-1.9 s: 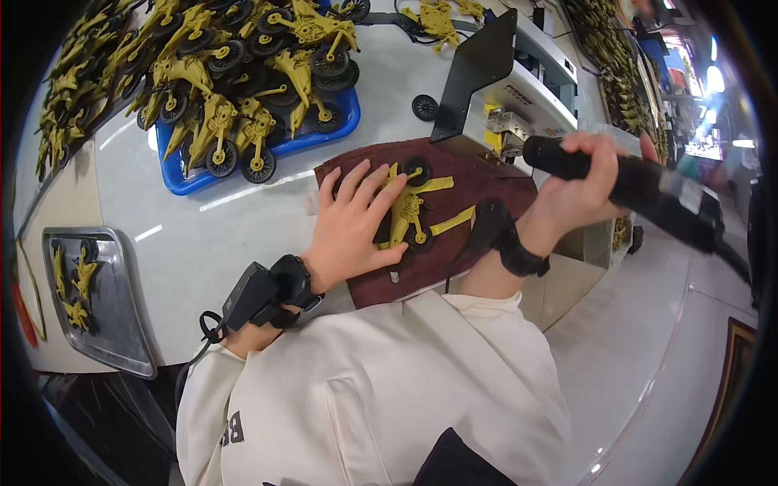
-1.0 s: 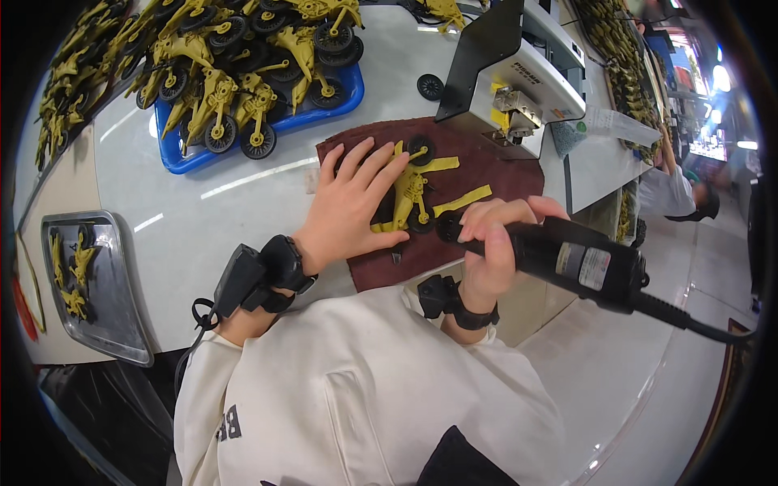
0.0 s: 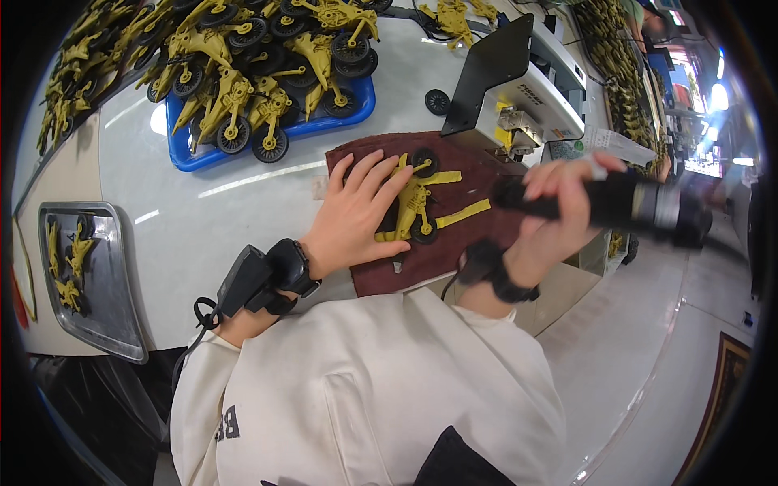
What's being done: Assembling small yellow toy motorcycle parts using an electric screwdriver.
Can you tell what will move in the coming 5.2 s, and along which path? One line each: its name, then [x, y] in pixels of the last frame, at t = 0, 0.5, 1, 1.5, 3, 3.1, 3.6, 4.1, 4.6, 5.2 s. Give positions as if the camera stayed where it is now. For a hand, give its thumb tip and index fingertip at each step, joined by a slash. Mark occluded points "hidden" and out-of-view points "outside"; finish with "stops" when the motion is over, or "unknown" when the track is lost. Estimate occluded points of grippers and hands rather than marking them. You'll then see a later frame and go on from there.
black electric screwdriver: [604, 200] [518, 270] [543, 256] [567, 239] [631, 170] [623, 156] [565, 212] [522, 170] [626, 199] [555, 237]
left hand: [402, 245]/[410, 169] [402, 241]/[411, 168] [394, 245]/[406, 173] [97, 199]/[30, 211] [407, 233]/[411, 157] [405, 233]/[409, 156] stops
right hand: [568, 175]/[603, 149] [437, 246]/[488, 206] [477, 242]/[541, 190] [564, 219]/[576, 198] [607, 124]/[631, 127] [598, 116]/[620, 115] [514, 180]/[562, 149] [442, 152]/[484, 117] [610, 152]/[644, 151] [509, 207]/[558, 168]

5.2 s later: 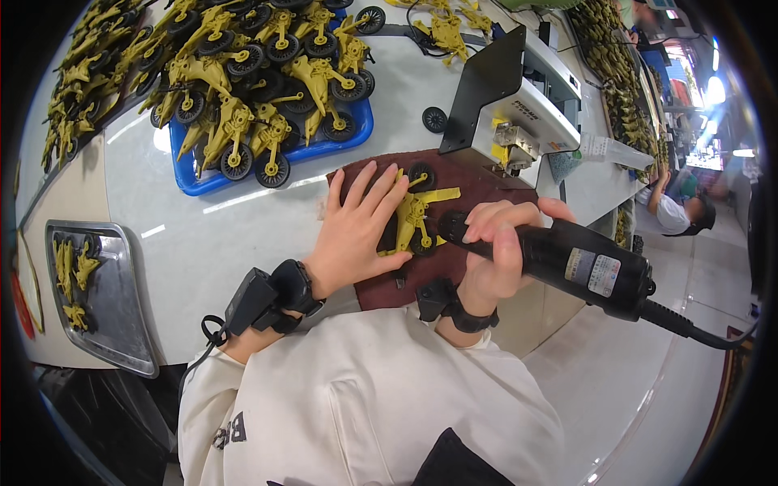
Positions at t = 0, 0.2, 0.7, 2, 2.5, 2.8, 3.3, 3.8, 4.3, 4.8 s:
black electric screwdriver: [550, 255] [542, 235] [536, 228] [563, 232] [541, 161] [534, 159] [616, 187] [540, 308] [545, 297] [532, 264]
right hand: [504, 228]/[553, 188] [498, 205]/[540, 171] [475, 203]/[515, 183] [523, 194]/[573, 170] [494, 134]/[528, 117] [477, 137]/[508, 121] [587, 148]/[622, 149] [496, 277]/[552, 255] [507, 269]/[555, 243] [476, 241]/[521, 220]

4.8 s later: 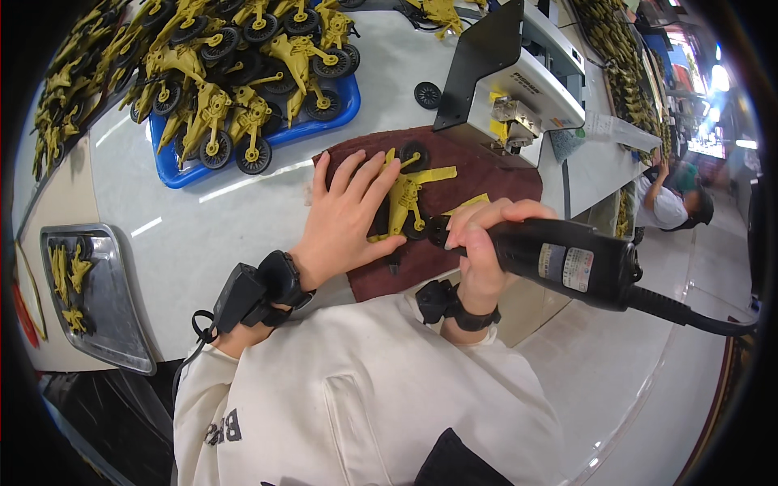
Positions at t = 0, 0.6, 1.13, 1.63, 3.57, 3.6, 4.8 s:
black electric screwdriver: [535, 252] [568, 227] [642, 203] [547, 284] [578, 257] [575, 251] [538, 247]
yellow toy motorcycle: [404, 196] [403, 199] [403, 198] [402, 199] [82, 267] [82, 267] [93, 290]
left hand: [397, 239]/[397, 163] [399, 244]/[397, 164] [399, 243]/[398, 164] [399, 243]/[397, 165] [109, 281]/[81, 294] [110, 277]/[81, 292] [90, 298]/[71, 307]
right hand: [474, 227]/[522, 203] [518, 208]/[562, 156] [625, 148]/[654, 153] [481, 258]/[547, 208] [577, 233]/[555, 235] [571, 230]/[547, 234] [537, 239]/[554, 212]

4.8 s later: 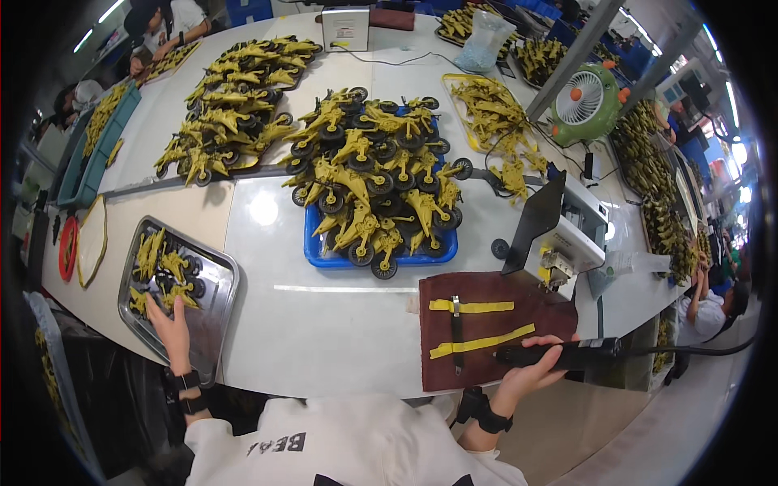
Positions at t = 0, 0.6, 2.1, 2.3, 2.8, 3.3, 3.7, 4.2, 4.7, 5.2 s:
black electric screwdriver: [562, 355] [558, 352] [566, 339] [564, 328] [565, 333] [559, 326] [570, 327] [599, 306] [543, 306] [633, 295]
yellow toy motorcycle: hidden [329, 122] [473, 325] hidden hidden hidden [472, 324] stops
left hand: [173, 299]/[149, 291] [316, 146]/[336, 101] [465, 354]/[476, 297] unknown
right hand: [560, 346]/[576, 330] [551, 342]/[570, 330] [573, 376]/[575, 297] [571, 357]/[563, 289] [572, 375]/[575, 295] [561, 365]/[560, 294] [571, 361]/[570, 287] [614, 335]/[600, 268] [541, 336]/[535, 270] [647, 314]/[651, 266]

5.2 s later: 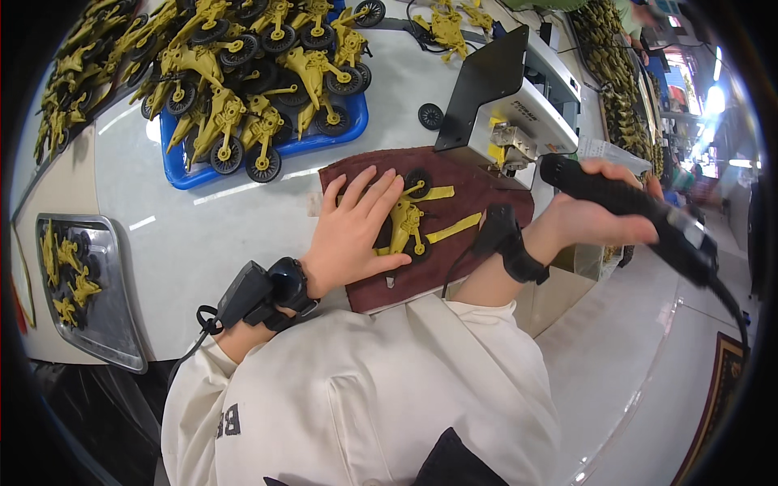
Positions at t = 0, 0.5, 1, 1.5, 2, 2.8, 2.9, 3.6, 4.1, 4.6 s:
black electric screwdriver: [632, 209] [557, 213] [538, 173] [558, 230] [614, 187] [534, 271] [533, 270] [606, 194] [514, 300] [505, 305]
left hand: [402, 256]/[402, 180] [402, 255]/[400, 178] [399, 258]/[404, 180] [405, 254]/[416, 189] stops
right hand: [658, 249]/[651, 175] [583, 263]/[559, 153] [553, 205]/[520, 132] [565, 291]/[561, 165] [641, 217]/[619, 144] [543, 324]/[533, 221] [539, 323]/[530, 223] [637, 219]/[610, 150] [501, 365]/[514, 239] [485, 347]/[493, 255]

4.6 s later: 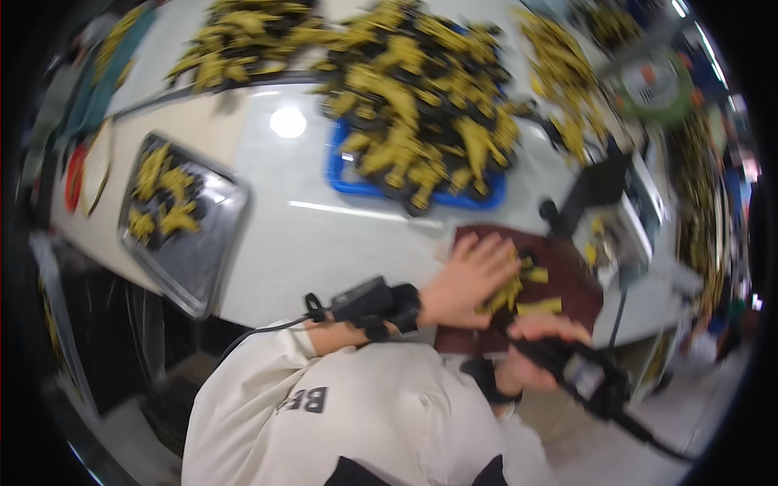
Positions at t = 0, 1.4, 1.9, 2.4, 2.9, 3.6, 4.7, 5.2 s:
black electric screwdriver: [569, 364] [603, 316] [596, 312] [629, 340] [638, 344] [673, 270] [630, 350] [625, 358]
yellow toy motorcycle: [508, 289] [193, 201] [178, 205] stops
yellow toy motorcycle: hidden hidden [383, 59] [386, 197] [413, 267] [494, 275] [489, 280] [505, 285]
left hand: [487, 314]/[518, 260] [211, 219]/[173, 195] [360, 69]/[401, 43] [435, 218]/[455, 214] [403, 294]/[415, 250] [463, 249]/[502, 254] [465, 304]/[508, 261] [487, 317]/[516, 260]
right hand: [546, 392]/[569, 326] [594, 299]/[621, 283] [578, 292]/[609, 275] [628, 317]/[652, 304] [645, 326]/[663, 317] [666, 243]/[681, 236] [635, 344]/[651, 312] [630, 358]/[652, 318]

